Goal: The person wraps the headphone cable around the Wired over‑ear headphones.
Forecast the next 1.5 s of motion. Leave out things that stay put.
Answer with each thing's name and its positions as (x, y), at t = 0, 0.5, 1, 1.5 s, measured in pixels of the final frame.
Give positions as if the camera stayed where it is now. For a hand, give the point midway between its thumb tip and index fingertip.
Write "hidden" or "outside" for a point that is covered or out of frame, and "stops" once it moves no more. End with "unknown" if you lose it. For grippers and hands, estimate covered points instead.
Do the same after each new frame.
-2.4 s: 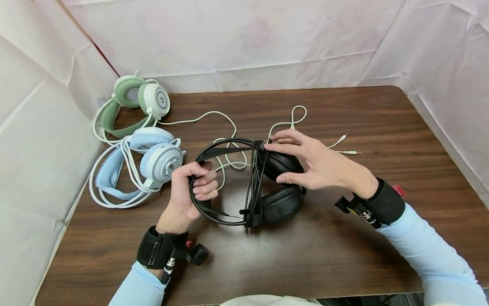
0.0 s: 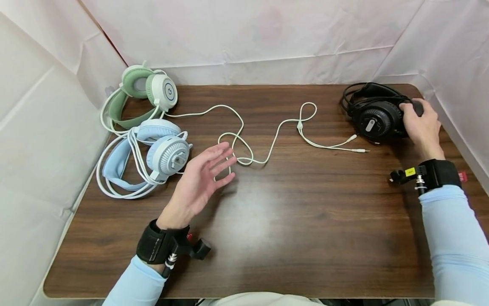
left hand: (215, 147) (171, 97) (123, 93) (118, 123)
right hand: (405, 98) (419, 93) (420, 85) (401, 89)

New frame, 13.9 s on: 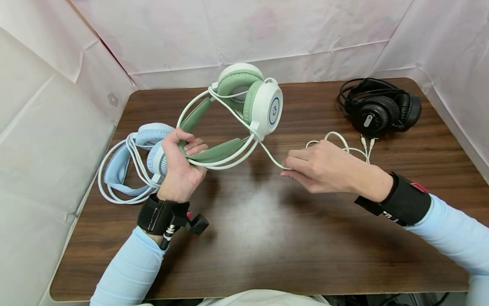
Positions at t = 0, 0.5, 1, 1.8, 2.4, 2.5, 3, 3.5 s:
mint green over-ear headphones with cable: (234, 117) (245, 125) (253, 133) (268, 149) (277, 171) (279, 175) (277, 182) (279, 190)
left hand: (180, 141) (188, 145) (198, 151) (209, 161) (224, 169) (224, 171) (219, 173) (218, 176)
right hand: (284, 171) (279, 142) (290, 123) (305, 101) (284, 123) (284, 125) (291, 126) (299, 117)

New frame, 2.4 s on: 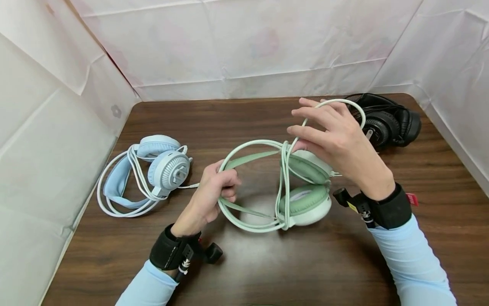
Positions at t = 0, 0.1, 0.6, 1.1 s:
mint green over-ear headphones with cable: (280, 184) (282, 188) (279, 195) (282, 203)
right hand: (287, 137) (287, 138) (293, 139) (301, 130)

